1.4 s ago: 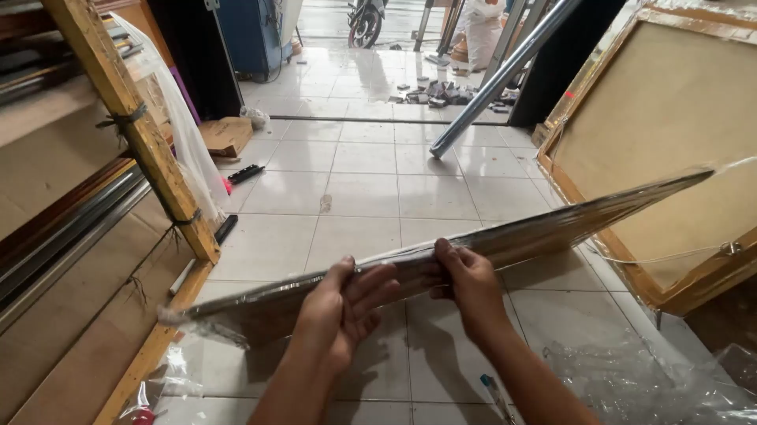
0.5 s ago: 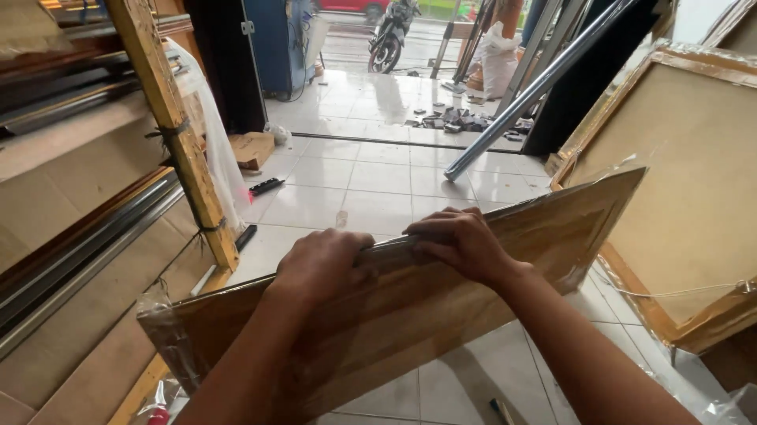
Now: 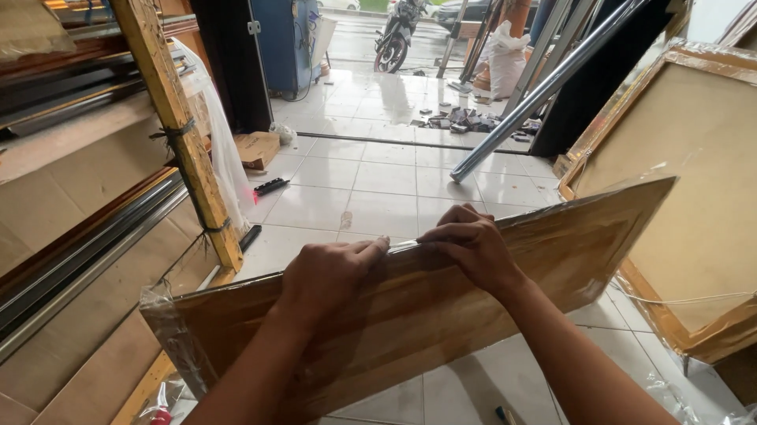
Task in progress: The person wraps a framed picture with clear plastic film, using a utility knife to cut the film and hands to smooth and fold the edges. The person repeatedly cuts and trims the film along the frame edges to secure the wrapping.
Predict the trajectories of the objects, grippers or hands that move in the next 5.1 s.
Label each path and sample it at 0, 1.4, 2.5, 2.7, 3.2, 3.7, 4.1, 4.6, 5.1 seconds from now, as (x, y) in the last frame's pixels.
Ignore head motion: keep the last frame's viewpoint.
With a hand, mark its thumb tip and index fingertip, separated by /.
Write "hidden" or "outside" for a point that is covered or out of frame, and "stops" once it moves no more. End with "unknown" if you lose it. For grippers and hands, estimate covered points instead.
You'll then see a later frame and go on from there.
framed picture wrapped in clear plastic: (426, 305) (434, 305) (455, 311) (454, 315) (443, 306) (438, 300) (446, 304) (456, 312) (454, 320)
slim metal stapler with blue tips: (504, 417) (504, 417) (504, 417) (504, 417) outside outside (526, 383) (496, 276) (483, 275)
left hand: (374, 266)/(379, 246) (404, 261)/(400, 251) (428, 243)/(409, 260) (430, 247)/(407, 257) (430, 246)/(400, 254) (426, 243)/(395, 256) (431, 250)/(398, 262) (428, 269)/(412, 265) (435, 270)/(417, 265)
right hand: (429, 247)/(422, 239) (435, 249)/(426, 238) (445, 267)/(437, 263) (452, 273)/(437, 264) (504, 423)/(514, 411) (527, 402)/(510, 399) (508, 326)/(521, 345) (479, 268)/(465, 263) (462, 278)/(458, 268)

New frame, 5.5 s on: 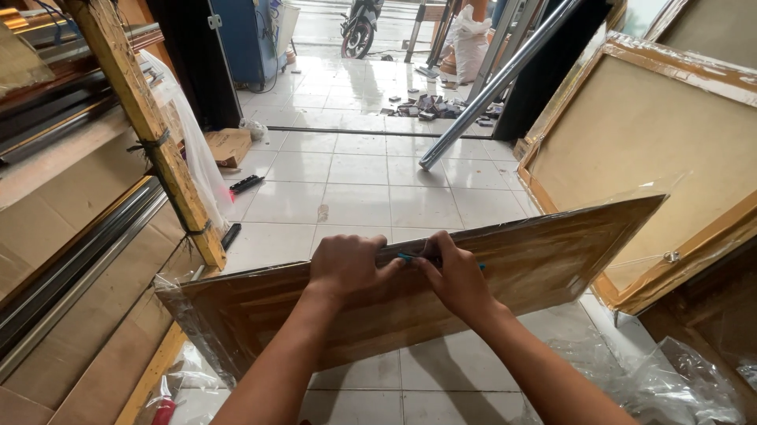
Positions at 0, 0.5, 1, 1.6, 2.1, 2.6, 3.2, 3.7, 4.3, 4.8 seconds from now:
framed picture wrapped in clear plastic: (420, 295) (415, 289) (411, 286) stops
slim metal stapler with blue tips: (435, 260) (430, 249) (467, 278) (460, 269) (449, 251) (452, 263) (448, 253) (450, 249) (458, 266) (448, 246)
left hand: (397, 261)/(378, 255) (405, 252)/(379, 247) (413, 224)/(393, 239) (416, 237)/(399, 241) (419, 243)/(402, 245) (412, 250)/(402, 241) (419, 249)/(406, 241) (411, 237)/(398, 242) stops
right hand: (418, 262)/(426, 254) (415, 260)/(424, 244) (477, 236)/(453, 243) (444, 241)/(445, 243) (445, 250)/(442, 240) (450, 254)/(438, 244) (430, 240)/(434, 233) (439, 246)/(429, 238) (460, 235)/(447, 237) (436, 239)/(435, 240)

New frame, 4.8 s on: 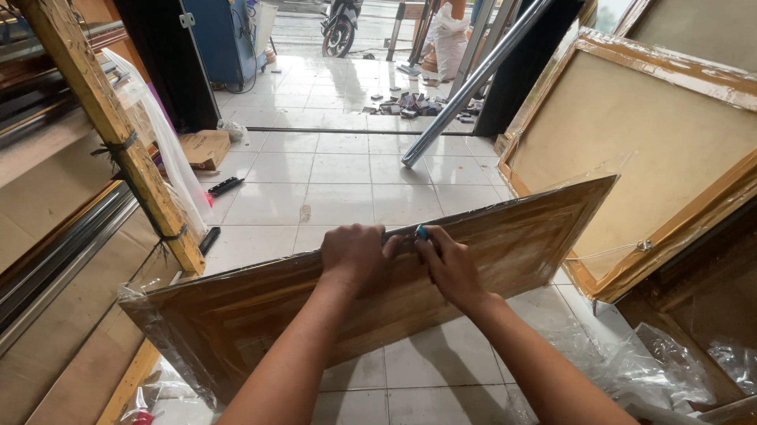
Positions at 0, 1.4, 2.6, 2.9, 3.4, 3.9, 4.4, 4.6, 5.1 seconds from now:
framed picture wrapped in clear plastic: (388, 290) (387, 293) (399, 291) (390, 285) (390, 280) (404, 307) (422, 353) (418, 349) (399, 287)
slim metal stapler with blue tips: (426, 248) (421, 248) (367, 281) (352, 274) (355, 271) (382, 321) outside outside (388, 291)
left hand: (392, 240)/(375, 244) (403, 247)/(380, 249) (306, 284)/(299, 273) (300, 274)/(299, 268) (293, 280)/(297, 270) (331, 327)/(329, 316) outside (364, 423)/(367, 424) (339, 295)/(339, 287)
right hand: (416, 241)/(415, 242) (418, 249)/(422, 243) (365, 269)/(344, 261) (345, 261)/(328, 255) (353, 266)/(330, 261) (363, 303)/(355, 304) (419, 396)/(407, 402) (420, 395)/(408, 400) (369, 278)/(364, 279)

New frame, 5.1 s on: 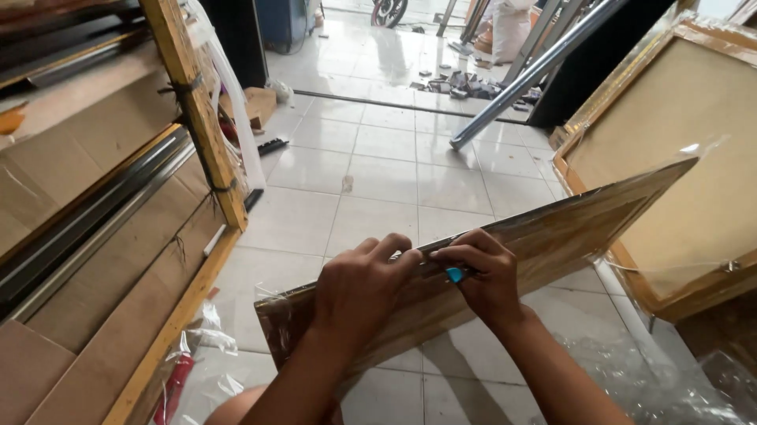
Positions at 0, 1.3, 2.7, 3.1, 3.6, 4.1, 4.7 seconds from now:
slim metal stapler with blue tips: (462, 273) (449, 259) (449, 269) (441, 266) (443, 285) (460, 275) (450, 240)
left hand: (412, 269)/(413, 261) (414, 259)/(404, 251) (414, 264)/(414, 256) (425, 243)/(400, 232) (419, 228)/(401, 237) (413, 234)/(402, 234) (409, 232)/(401, 231)
right hand: (442, 255)/(438, 256) (445, 242)/(426, 237) (448, 255)/(431, 251) (445, 251)/(427, 246) (446, 269)/(426, 253) (470, 232)/(448, 232) (443, 238)/(439, 244)

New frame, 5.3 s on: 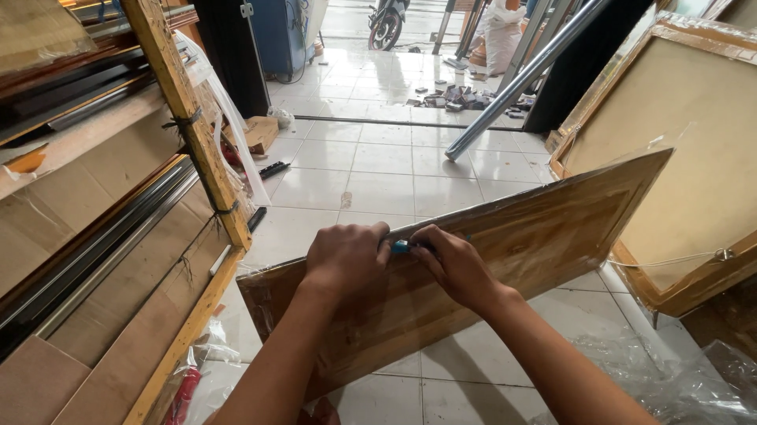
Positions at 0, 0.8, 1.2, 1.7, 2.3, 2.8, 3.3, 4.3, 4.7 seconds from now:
slim metal stapler with blue tips: (416, 247) (436, 238) (464, 265) (452, 248) (443, 243) (449, 242) (472, 236) (393, 248) (381, 257)
left hand: (385, 243)/(381, 238) (399, 245)/(378, 242) (408, 217)/(381, 231) (414, 232)/(396, 237) (413, 240)/(404, 236) (423, 248)/(406, 241) (408, 275)/(400, 236) (294, 300)/(296, 300) (317, 275)/(300, 263)
right hand: (416, 250)/(413, 240) (427, 249)/(431, 233) (477, 219)/(457, 229) (429, 235)/(439, 244) (442, 245)/(439, 238) (441, 247)/(448, 236) (455, 235)/(465, 221) (376, 263)/(364, 249) (367, 268)/(354, 247)

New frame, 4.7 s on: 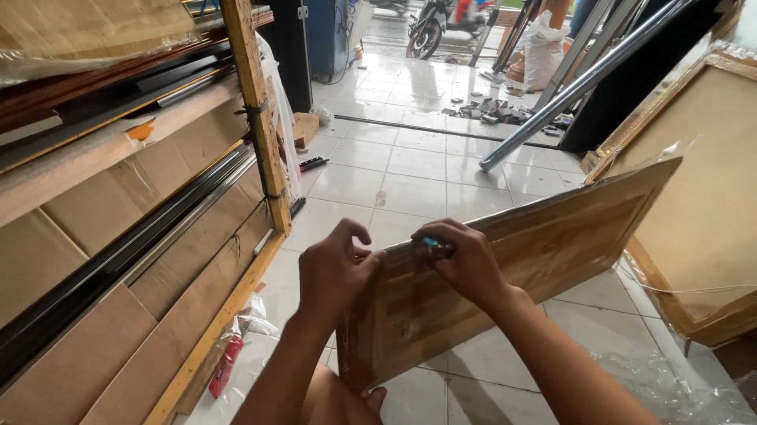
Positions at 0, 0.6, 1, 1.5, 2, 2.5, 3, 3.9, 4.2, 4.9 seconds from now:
framed picture wrapped in clear plastic: (509, 266) (501, 258) (499, 256) (503, 261) (518, 272) (504, 269) (513, 263) (515, 268) (516, 269) (565, 316)
slim metal stapler with blue tips: (438, 247) (444, 253) (441, 264) (433, 280) (457, 294) (460, 281) (434, 254) (445, 250) (475, 259) (530, 371)
left hand: (382, 255)/(367, 243) (399, 260)/(392, 256) (408, 252)/(397, 248) (419, 230)/(410, 250) (419, 248)/(413, 248) (408, 244)/(408, 242) (411, 246)/(409, 245) (422, 254)/(413, 245) (388, 280)/(387, 251) (426, 386)/(435, 380)
right hand: (422, 255)/(414, 234) (427, 245)/(417, 240) (426, 250)/(418, 247) (431, 257)/(418, 257) (457, 260)/(450, 260) (468, 232)/(453, 252) (437, 257)/(436, 242) (438, 256)/(448, 243) (463, 250)/(462, 239) (529, 309)/(526, 330)

